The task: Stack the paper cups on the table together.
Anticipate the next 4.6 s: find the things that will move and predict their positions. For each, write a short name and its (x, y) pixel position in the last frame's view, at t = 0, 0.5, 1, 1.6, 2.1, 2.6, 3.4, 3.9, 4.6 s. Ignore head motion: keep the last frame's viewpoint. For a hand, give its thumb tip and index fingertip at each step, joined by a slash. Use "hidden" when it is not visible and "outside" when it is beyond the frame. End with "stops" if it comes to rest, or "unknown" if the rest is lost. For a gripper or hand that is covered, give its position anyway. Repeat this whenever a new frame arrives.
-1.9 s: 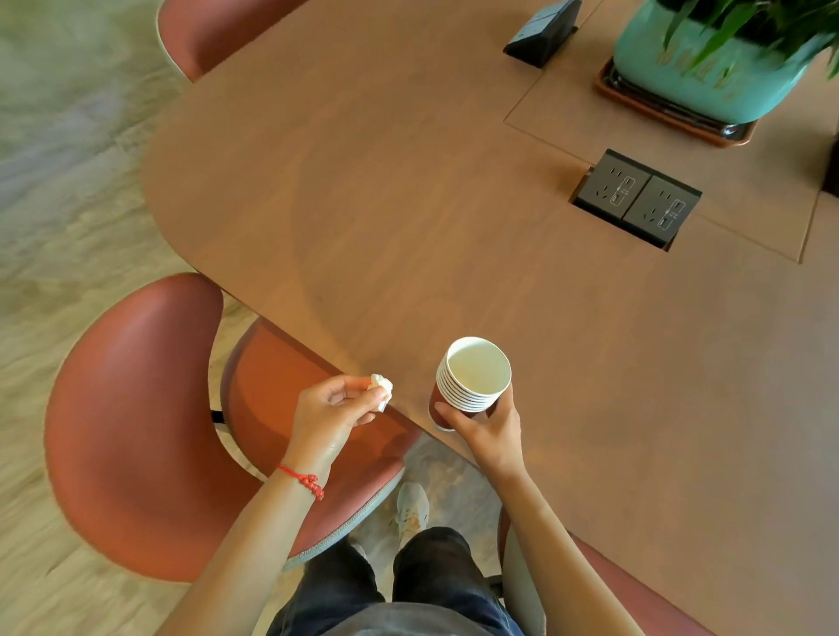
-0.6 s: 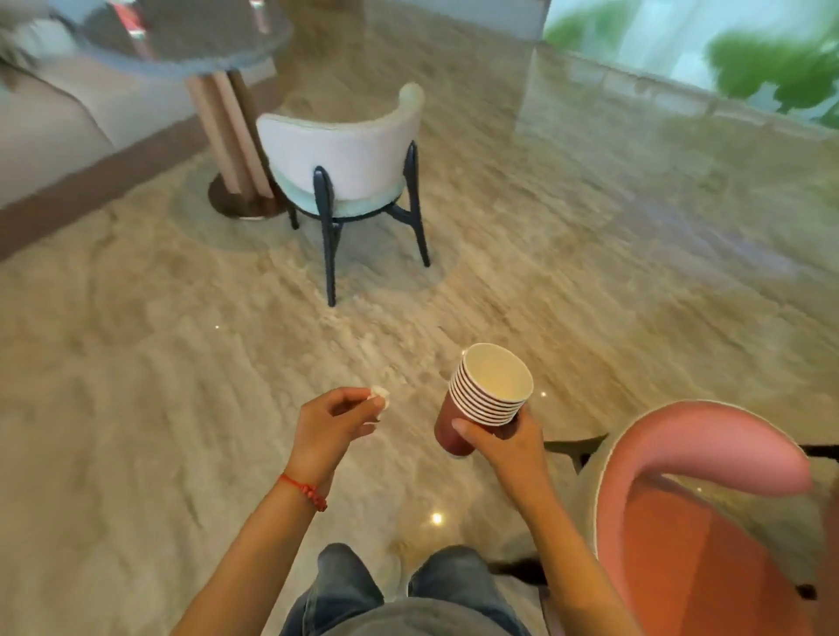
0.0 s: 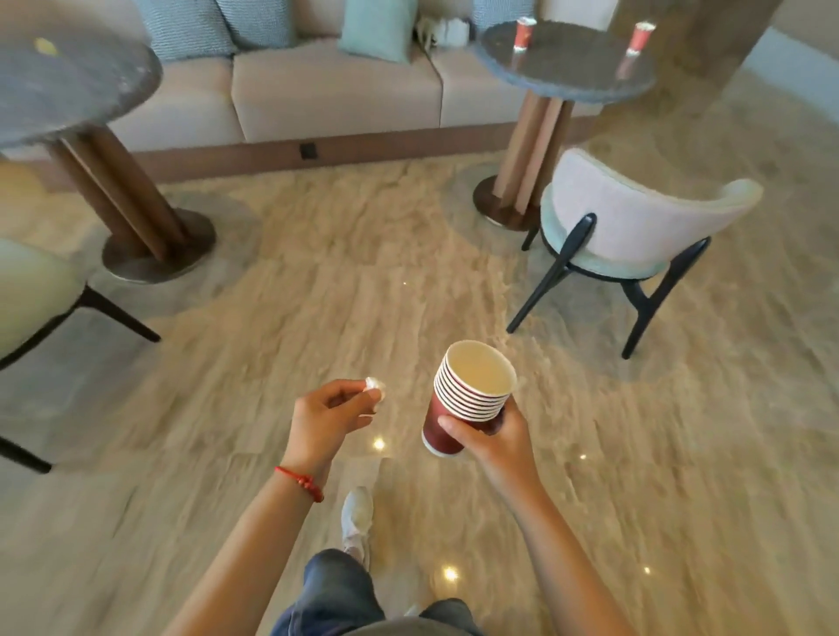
stack of red paper cups: (469, 395) (392, 246) (388, 157) (369, 53) (359, 22) outside outside outside outside
crumpled white tissue: (375, 389) (323, 250) (337, 164) (328, 59) (316, 20) outside outside outside outside
left hand: (378, 390)/(376, 390) (325, 249)/(323, 250) (338, 164)/(337, 163) (328, 60)/(327, 59) (317, 20)/(316, 19) outside outside outside outside
right hand: (440, 424)/(463, 384) (369, 260)/(391, 245) (369, 168)/(387, 157) (354, 57)/(369, 58) (345, 29)/(359, 21) outside outside outside outside

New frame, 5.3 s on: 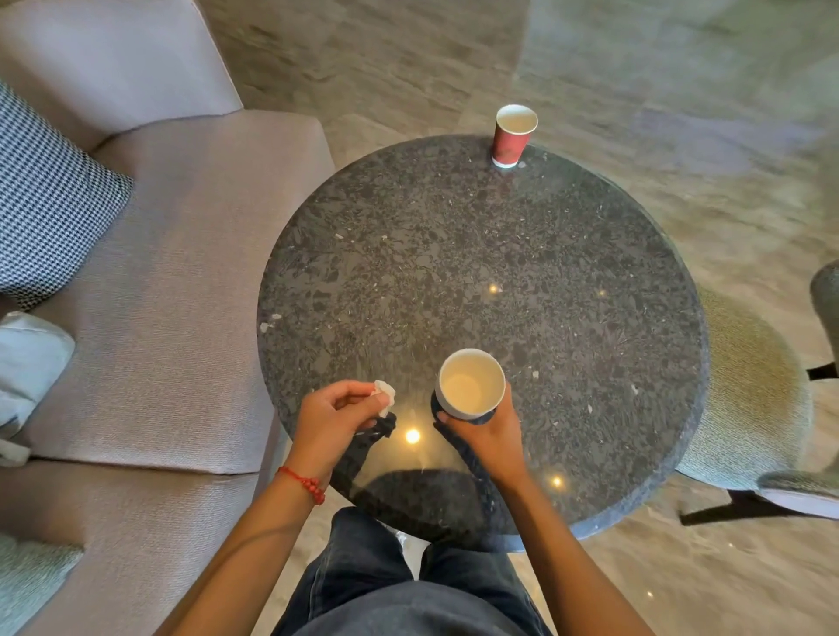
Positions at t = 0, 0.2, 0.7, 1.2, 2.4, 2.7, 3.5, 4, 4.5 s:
stack of red paper cups: (471, 386) (483, 379) (589, 463) outside outside outside outside outside outside
crumpled white tissue: (384, 396) (389, 400) (483, 432) outside outside outside outside outside outside
red paper cup: (460, 414) (459, 417) (532, 488) outside outside outside outside outside outside
left hand: (384, 396)/(382, 388) (389, 400)/(387, 392) (484, 431)/(484, 424) outside outside outside outside outside outside
right hand: (438, 418)/(477, 372) (453, 414)/(487, 374) (543, 475)/(579, 456) outside outside outside outside outside outside

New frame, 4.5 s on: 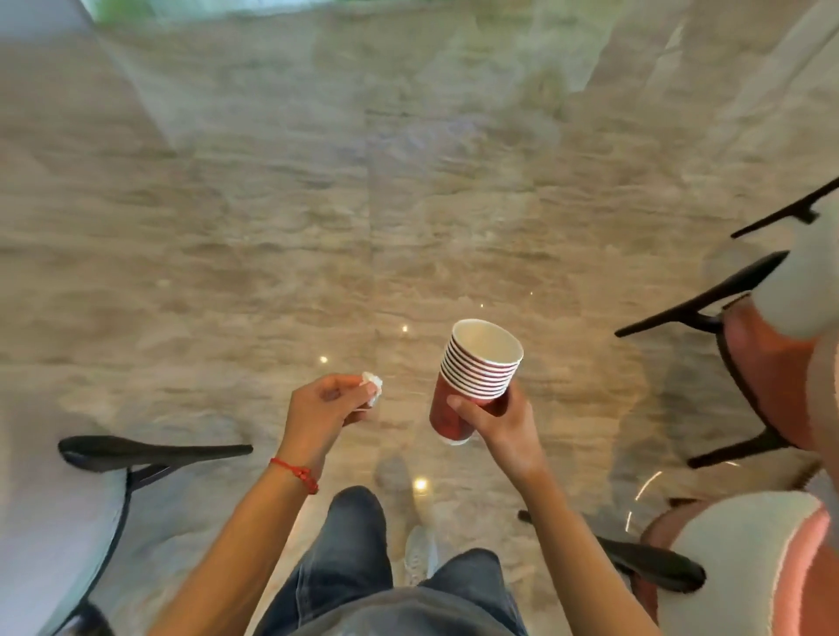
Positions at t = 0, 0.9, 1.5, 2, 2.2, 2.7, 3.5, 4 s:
stack of red paper cups: (478, 370) (371, 98) (261, 30) (110, 51) (42, 66) outside outside outside
crumpled white tissue: (372, 387) (304, 112) (217, 57) (79, 93) (6, 110) outside outside outside
red paper cup: (450, 420) (358, 130) (275, 57) (138, 75) (72, 91) outside outside outside
left hand: (373, 384)/(371, 381) (305, 114)/(303, 110) (218, 58)/(215, 53) (80, 94)/(75, 91) (8, 111)/(2, 108) outside outside outside
right hand: (449, 405)/(467, 374) (355, 118)/(366, 103) (264, 50)/(256, 33) (119, 60)/(111, 65) (50, 76)/(47, 82) outside outside outside

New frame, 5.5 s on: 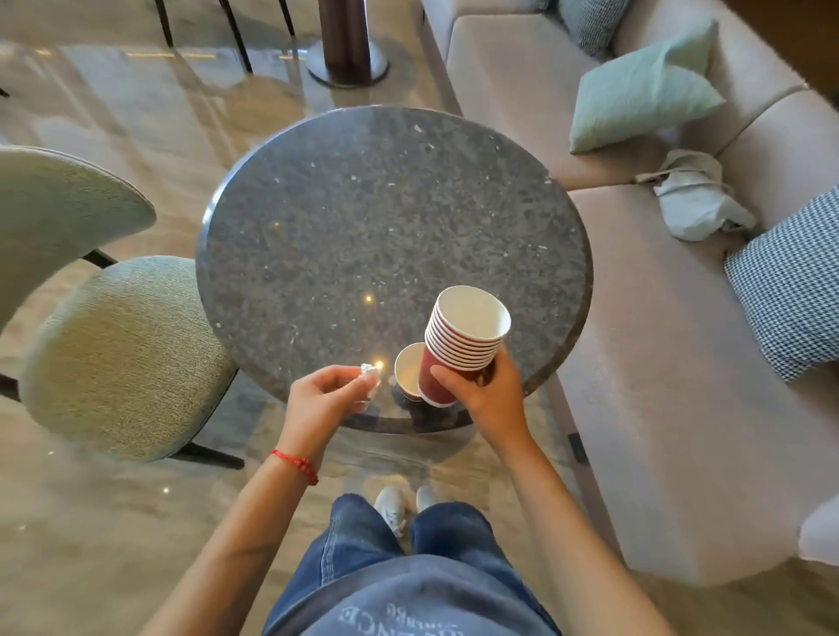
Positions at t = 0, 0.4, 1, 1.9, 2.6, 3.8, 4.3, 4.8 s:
stack of red paper cups: (464, 338) (426, 337) (421, 362) (310, 401) outside outside outside hidden
crumpled white tissue: (371, 378) (341, 378) (344, 395) (240, 505) outside outside hidden hidden
red paper cup: (412, 372) (412, 372) (387, 400) (338, 454) outside outside outside hidden
left hand: (375, 375)/(373, 374) (345, 374)/(343, 374) (349, 390)/(345, 389) (244, 500)/(237, 501) outside outside unknown
right hand: (432, 374)/(461, 337) (403, 375)/(433, 333) (397, 398)/(424, 352) (323, 460)/(304, 406) outside outside outside unknown

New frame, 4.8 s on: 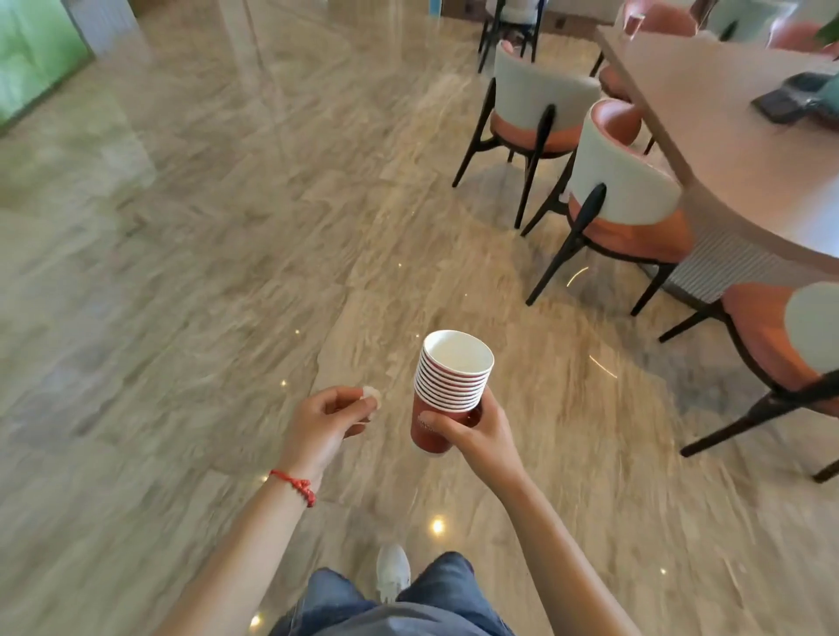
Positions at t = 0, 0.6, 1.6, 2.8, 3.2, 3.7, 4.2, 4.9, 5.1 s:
stack of red paper cups: (451, 378) (406, 172) (414, 61) outside outside outside outside outside outside
crumpled white tissue: (371, 396) (360, 197) (385, 68) outside outside outside outside outside outside
red paper cup: (430, 435) (392, 202) (405, 76) outside outside outside outside outside outside
left hand: (371, 400)/(369, 398) (362, 198)/(360, 197) (387, 68)/(385, 67) outside outside outside outside outside outside
right hand: (422, 419)/(442, 387) (386, 189)/(401, 182) (402, 67)/(410, 68) outside outside outside outside outside outside

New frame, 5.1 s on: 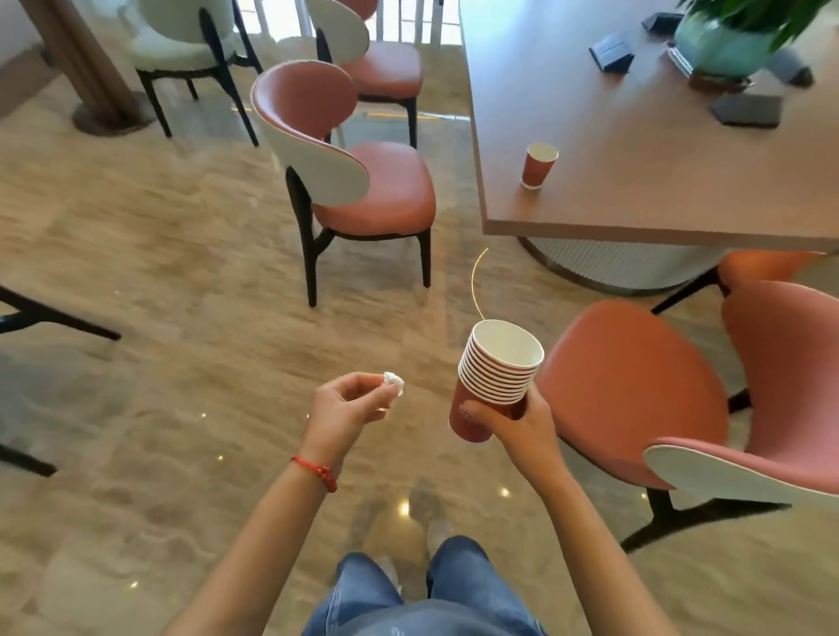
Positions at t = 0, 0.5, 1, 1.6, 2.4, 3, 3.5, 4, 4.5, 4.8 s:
stack of red paper cups: (498, 367) (537, 258) (568, 152) (577, 104) (554, 130) (555, 123) (551, 86) (481, 66) (370, 80) (272, 119)
crumpled white tissue: (393, 384) (450, 262) (502, 152) (513, 101) (513, 109) (510, 110) (498, 81) (443, 85) (341, 119) (246, 165)
red paper cup: (469, 421) (506, 294) (541, 182) (549, 125) hidden hidden hidden hidden hidden hidden
red paper cup: (537, 165) (537, 165) (537, 165) (537, 165) (535, 164) (533, 162) (531, 134) (476, 119) (382, 138) (299, 179)
left hand: (399, 384)/(394, 382) (454, 260)/(452, 262) (506, 148)/(504, 153) (516, 98)/(514, 102) (516, 106)/(512, 111) (513, 106)/(510, 111) (501, 78)/(498, 80) (444, 82)/(441, 84) (343, 114)/(338, 118) (248, 162)/(243, 163)
right hand: (464, 408)/(487, 373) (506, 284)/(525, 262) (542, 171)/(559, 158) (549, 113)/(569, 112) (532, 142)/(559, 129) (533, 134)/(555, 125) (535, 101)/(544, 91) (479, 85)/(476, 78) (375, 109)/(367, 86) (283, 150)/(270, 127)

